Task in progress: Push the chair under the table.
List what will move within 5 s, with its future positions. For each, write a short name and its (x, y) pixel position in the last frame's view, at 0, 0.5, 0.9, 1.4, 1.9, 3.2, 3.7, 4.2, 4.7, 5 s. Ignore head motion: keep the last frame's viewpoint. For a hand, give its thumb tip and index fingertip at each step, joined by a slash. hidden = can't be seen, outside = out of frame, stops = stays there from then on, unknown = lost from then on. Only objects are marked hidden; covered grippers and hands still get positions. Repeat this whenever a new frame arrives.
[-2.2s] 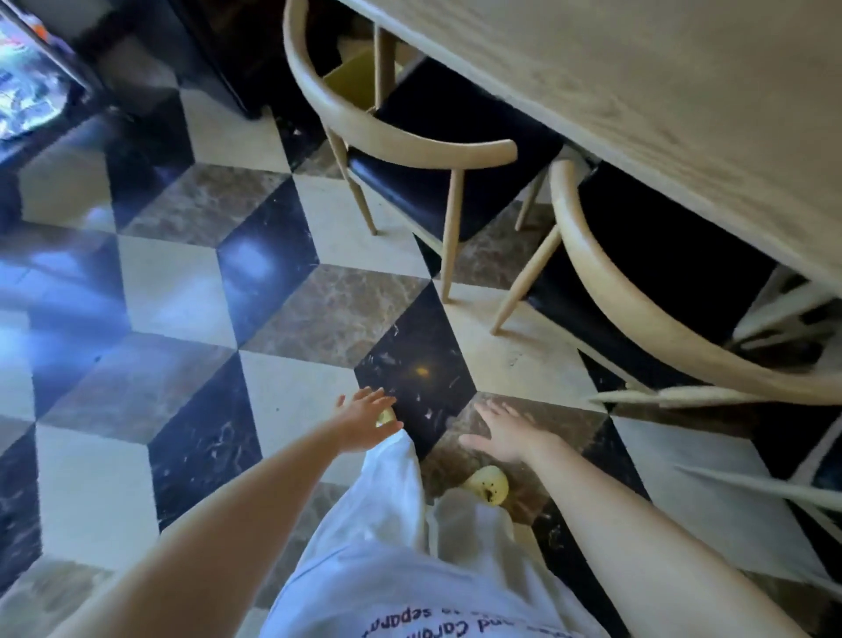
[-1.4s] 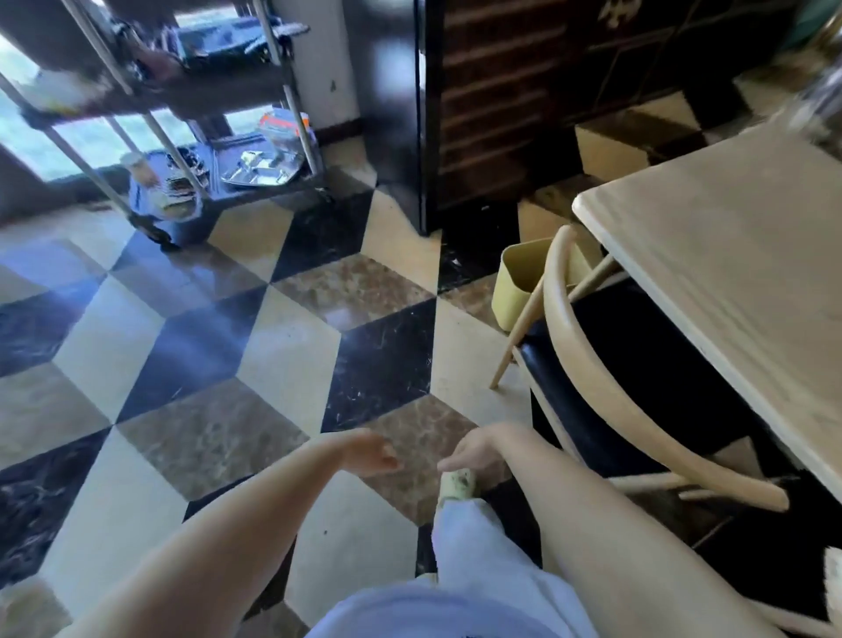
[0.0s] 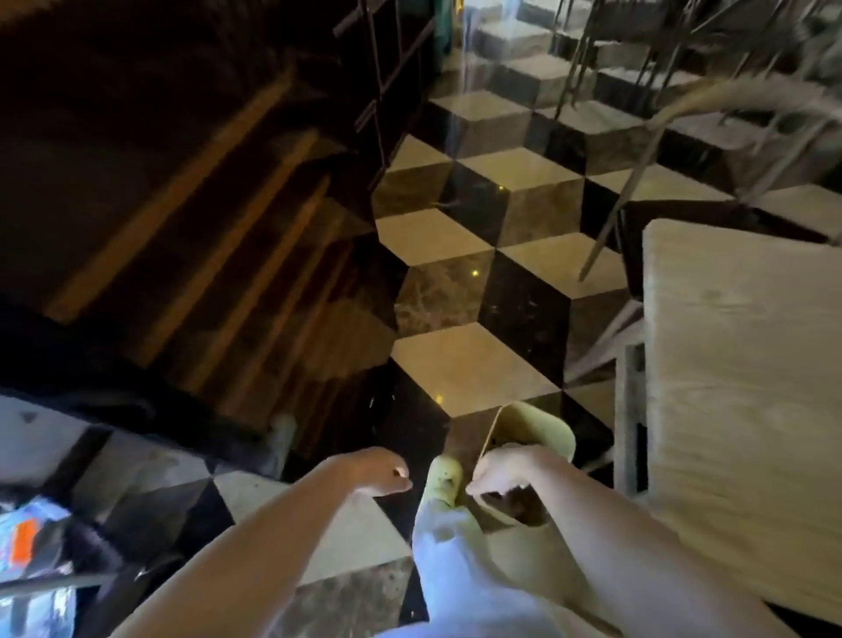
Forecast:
wooden chair with black seat: (724, 204) (724, 204) (724, 204) (724, 204) (724, 204) (694, 196) (710, 203) (712, 206) (719, 206) (724, 215)
left hand: (412, 478)/(404, 477) (444, 281)/(442, 291) (486, 215)/(486, 223) (510, 149)/(509, 159) (564, 91)/(560, 102) (745, 94)/(749, 101) (760, 103)/(763, 109) (758, 107)/(763, 114) (771, 103)/(780, 116) (779, 107)/(787, 127)

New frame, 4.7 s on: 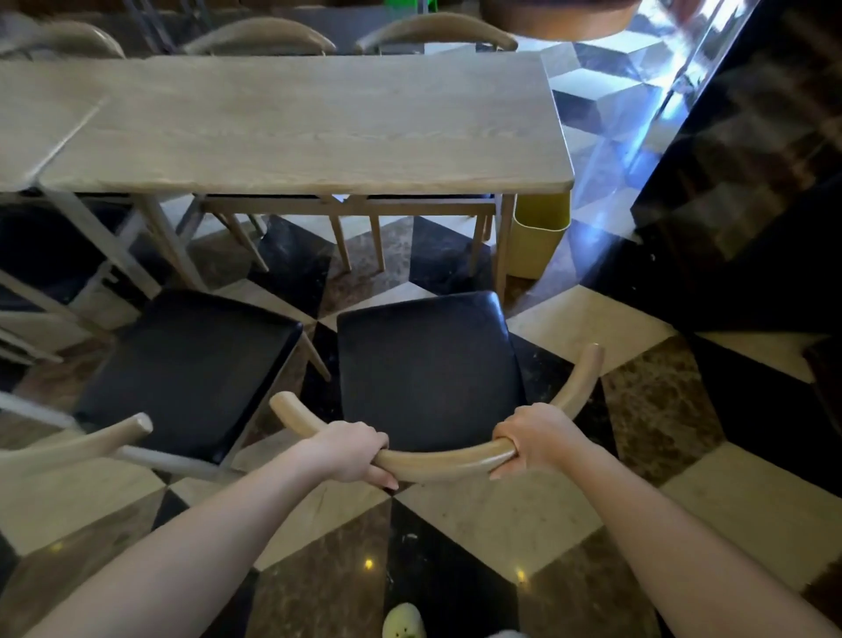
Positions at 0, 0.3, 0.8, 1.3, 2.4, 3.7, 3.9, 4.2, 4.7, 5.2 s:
wooden chair with black seat: (429, 388) (429, 366) (425, 316) (422, 287) (418, 280) (420, 256) (420, 269) stops
left hand: (397, 480)/(379, 461) (402, 433)/(384, 414) (402, 340)/(390, 327) (383, 286)/(375, 278) (364, 263)/(359, 258) (358, 269)/(355, 230) (337, 341)/(333, 304) (265, 493)/(275, 448) outside outside
right hand: (485, 471)/(501, 446) (484, 429)/(500, 408) (476, 336)/(485, 327) (451, 288)/(462, 282) (427, 265)/(444, 260) (435, 272)/(465, 238) (396, 346)/(432, 316) (326, 476)/(359, 430) outside/(237, 596) outside

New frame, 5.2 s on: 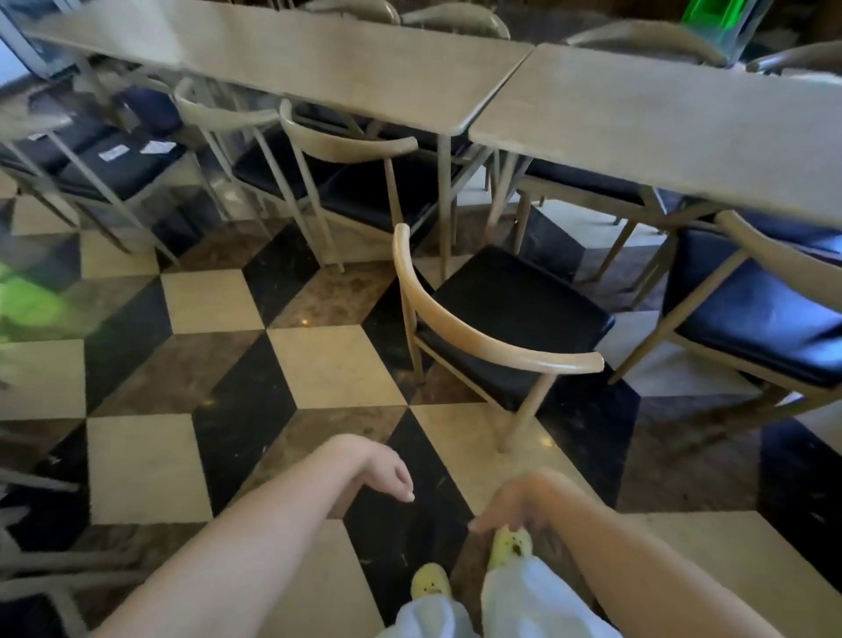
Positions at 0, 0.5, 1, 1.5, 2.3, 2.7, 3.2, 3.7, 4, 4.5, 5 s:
wooden chair with black seat: (503, 329) (503, 329) (503, 326) (500, 328) (513, 311) (528, 298) (537, 270) (543, 258) (547, 253) stops
left hand: (413, 498)/(413, 489) (441, 312)/(442, 318) (434, 331)/(452, 309) (418, 306)/(434, 298) (431, 268)/(443, 263) (458, 253)/(468, 248) (474, 215)/(483, 211) (491, 210)/(498, 205) (506, 204)/(510, 200) (515, 201)/(519, 197) (517, 200)/(522, 197)
right hand: (467, 528)/(494, 519) (459, 309)/(465, 315) (448, 338)/(471, 323) (461, 345)/(473, 327) (491, 311)/(509, 311) (524, 290)/(541, 289) (542, 240)/(555, 239) (559, 224)/(571, 222) (575, 215)/(587, 212) (583, 218)/(595, 215) (585, 226)/(595, 223)

